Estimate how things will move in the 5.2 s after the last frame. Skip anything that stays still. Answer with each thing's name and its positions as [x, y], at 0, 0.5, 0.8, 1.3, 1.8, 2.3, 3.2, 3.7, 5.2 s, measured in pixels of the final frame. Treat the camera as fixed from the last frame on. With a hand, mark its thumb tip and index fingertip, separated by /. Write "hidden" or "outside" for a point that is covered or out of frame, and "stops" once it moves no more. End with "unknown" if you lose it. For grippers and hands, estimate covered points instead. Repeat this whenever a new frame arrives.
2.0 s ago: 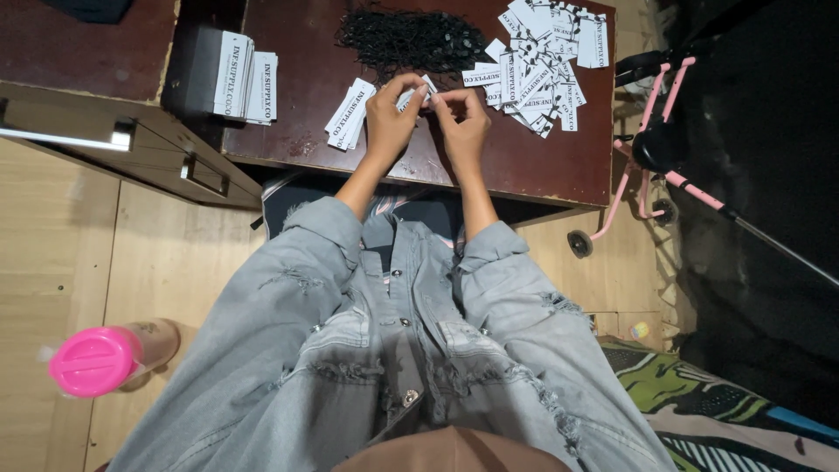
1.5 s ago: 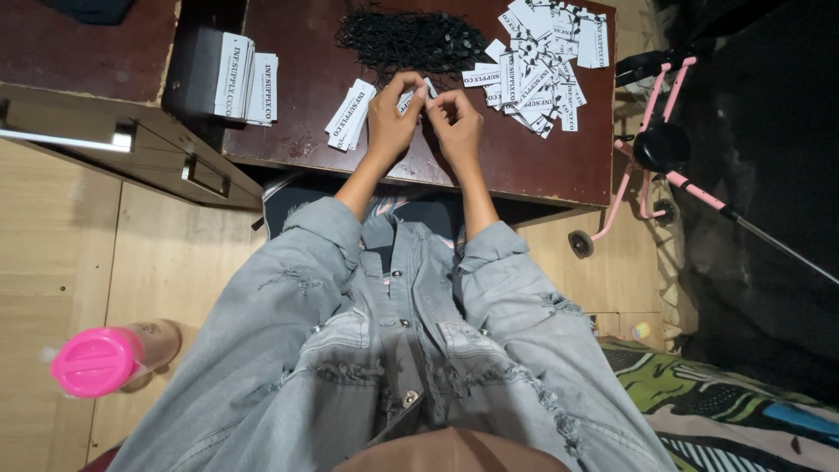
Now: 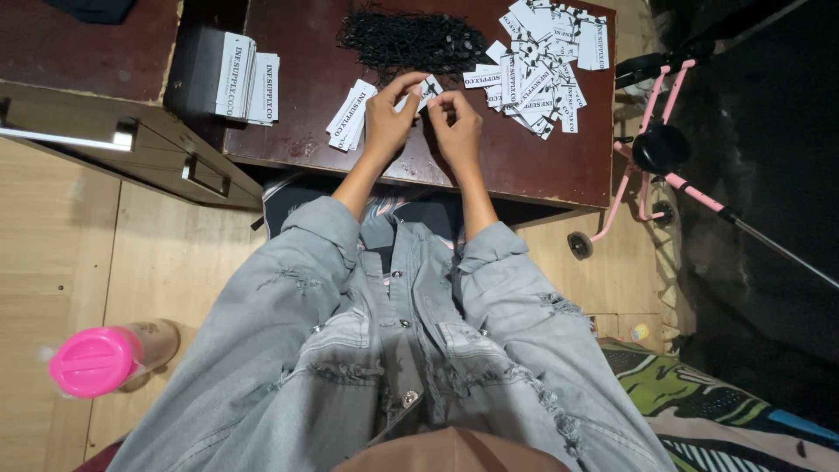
white printed hang tag: [419, 96] [419, 95] [447, 75] [490, 73] [505, 86] stops
black tag string: hidden hidden hidden hidden hidden [423, 101] [427, 97] [431, 95] [448, 89]
left hand: [418, 88]/[427, 79] [422, 87]/[413, 71] [417, 81]/[413, 69] [413, 82]/[413, 75] [412, 83]/[412, 75] [408, 84]/[412, 75] [425, 86]/[427, 89] [428, 92]/[430, 95] [404, 77]/[402, 97]
right hand: [432, 102]/[432, 108] [426, 103]/[425, 108] [451, 91]/[447, 94] [483, 95]/[496, 81] [502, 91]/[500, 101] [419, 104]/[433, 94] [430, 102]/[430, 104] [432, 98]/[429, 85] [484, 96]/[485, 85]

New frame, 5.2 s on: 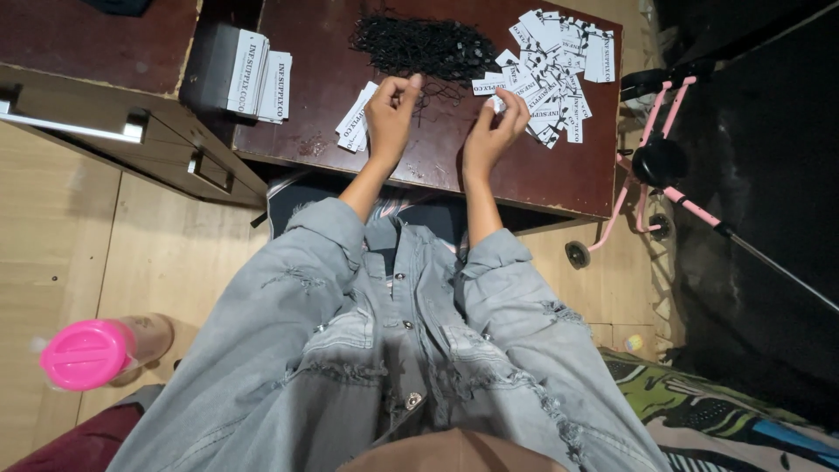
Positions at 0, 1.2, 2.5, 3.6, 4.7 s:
white printed hang tag: [357, 111] [357, 111] [404, 88] [434, 109] [434, 109]
left hand: [417, 80]/[414, 100] [433, 87]/[436, 85] [413, 77]/[413, 79] [440, 111]/[443, 90] [438, 112]/[443, 94]
right hand: [494, 102]/[495, 91] [462, 98]/[457, 102] [459, 99]/[457, 106] [454, 99]/[454, 107] [467, 96]/[466, 96]

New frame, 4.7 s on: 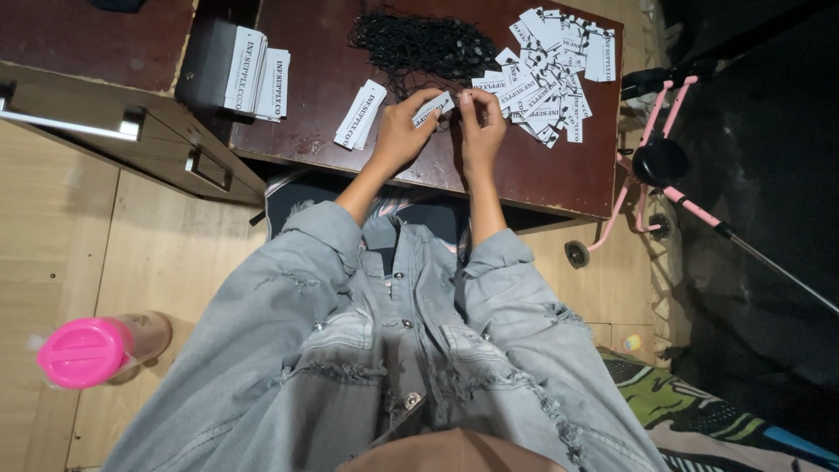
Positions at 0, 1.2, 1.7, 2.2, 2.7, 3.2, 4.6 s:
white printed hang tag: [433, 109] [421, 100] [416, 97] [427, 106] [435, 109] [443, 112] hidden
black tag string: [456, 98] [436, 98] [444, 90] [446, 94] [448, 102] [449, 104] hidden
left hand: [437, 112]/[442, 93] [430, 95]/[430, 86] [426, 93]/[426, 87] [436, 103]/[435, 95] [437, 112]/[444, 104] [442, 113]/[448, 105] [443, 118]/[449, 109]
right hand: [466, 95]/[466, 95] [444, 102]/[444, 96] [439, 106]/[435, 110] [445, 106]/[442, 107] [457, 101]/[454, 104] [459, 97]/[460, 100] [452, 102]/[455, 108]

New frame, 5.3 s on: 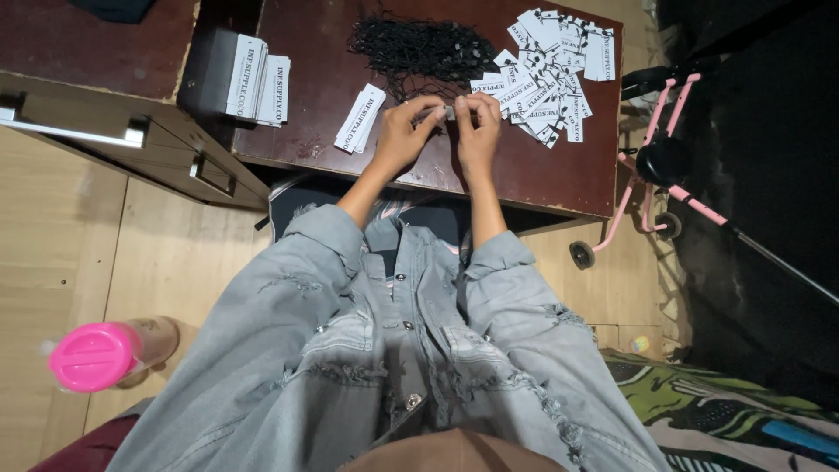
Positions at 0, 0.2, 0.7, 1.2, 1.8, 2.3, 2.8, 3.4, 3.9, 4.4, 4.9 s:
white printed hang tag: [435, 114] [423, 107] [417, 104] [418, 106] [428, 110] [435, 113] [426, 109] [418, 106] [416, 106] [421, 109] [424, 115]
black tag string: [448, 106] [439, 101] [433, 99] [431, 101] hidden hidden [440, 101] [432, 99] [430, 99] [433, 101] [440, 104]
left hand: [444, 114]/[447, 104] [434, 104]/[438, 91] [425, 98]/[426, 91] [427, 101]/[426, 94] [437, 115]/[445, 107] [439, 114]/[442, 106] [435, 106]/[438, 98] [427, 102]/[427, 96] [427, 102]/[425, 99] [423, 105]/[429, 103] [434, 113]/[440, 105]
right hand: [460, 98]/[458, 106] [448, 101]/[448, 108] [444, 104]/[441, 109] [432, 113]/[434, 114] [448, 106]/[450, 109] [449, 103]/[452, 107] [451, 101]/[452, 104] [433, 113]/[433, 114] [436, 114]/[439, 115] [433, 118]/[433, 115] [441, 110]/[442, 107]

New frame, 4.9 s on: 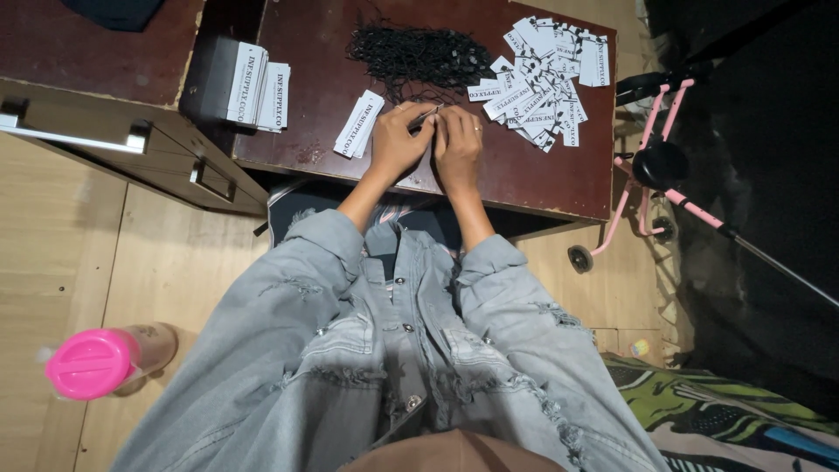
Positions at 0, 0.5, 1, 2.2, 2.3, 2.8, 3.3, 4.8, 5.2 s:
white printed hang tag: [421, 121] [423, 121] [418, 111] [428, 118] [428, 119] [425, 113] [418, 102] [507, 103] [505, 99]
black tag string: [437, 110] [438, 111] [431, 103] [445, 112] [445, 111] [446, 105] [437, 89] [530, 98] hidden
left hand: [431, 118]/[437, 111] [432, 123]/[436, 113] [419, 117]/[430, 99] [431, 120]/[443, 102] [433, 117]/[446, 98] [431, 113]/[437, 97] [411, 100]/[414, 86] [418, 105]/[426, 99] [419, 106]/[427, 101]
right hand: [438, 116]/[439, 113] [437, 117]/[439, 116] [433, 121]/[430, 120] [455, 109]/[458, 112] [454, 108]/[456, 111] [454, 107]/[454, 110] [441, 110]/[443, 112] [487, 113]/[503, 109] [520, 110]/[500, 113]

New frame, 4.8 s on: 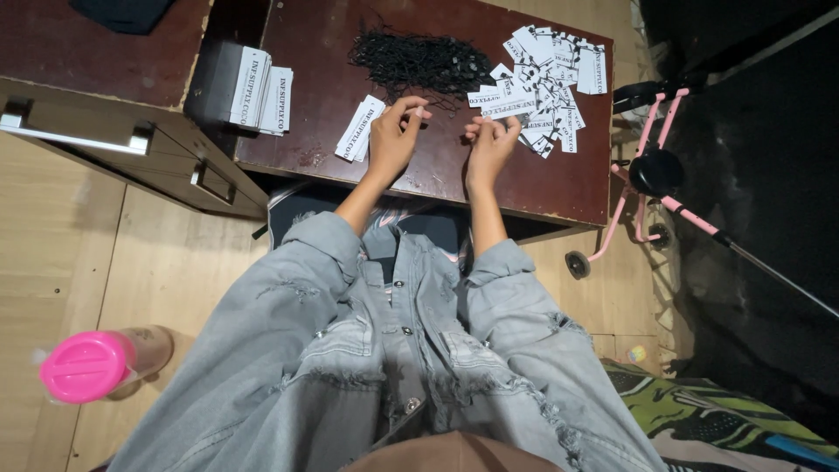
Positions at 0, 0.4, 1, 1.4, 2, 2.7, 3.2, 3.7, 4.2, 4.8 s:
black tag string: hidden hidden hidden hidden [434, 120] [442, 122] [433, 115] [454, 110] [452, 108] [436, 113]
left hand: [420, 110]/[427, 104] [421, 112]/[429, 106] [422, 112]/[429, 106] [420, 112]/[428, 105] [422, 114]/[429, 106] [439, 133]/[438, 127] [427, 115]/[423, 116] [422, 109]/[420, 110] [402, 102]/[410, 97] [433, 120]/[431, 103]
right hand: [487, 119]/[503, 115] [519, 117]/[500, 119] [434, 125]/[437, 108] [428, 128]/[427, 116] [434, 130]/[436, 121] [448, 123]/[447, 119] [446, 122]/[438, 116] [494, 121]/[491, 113] [492, 120]/[485, 113] [437, 127]/[434, 115]

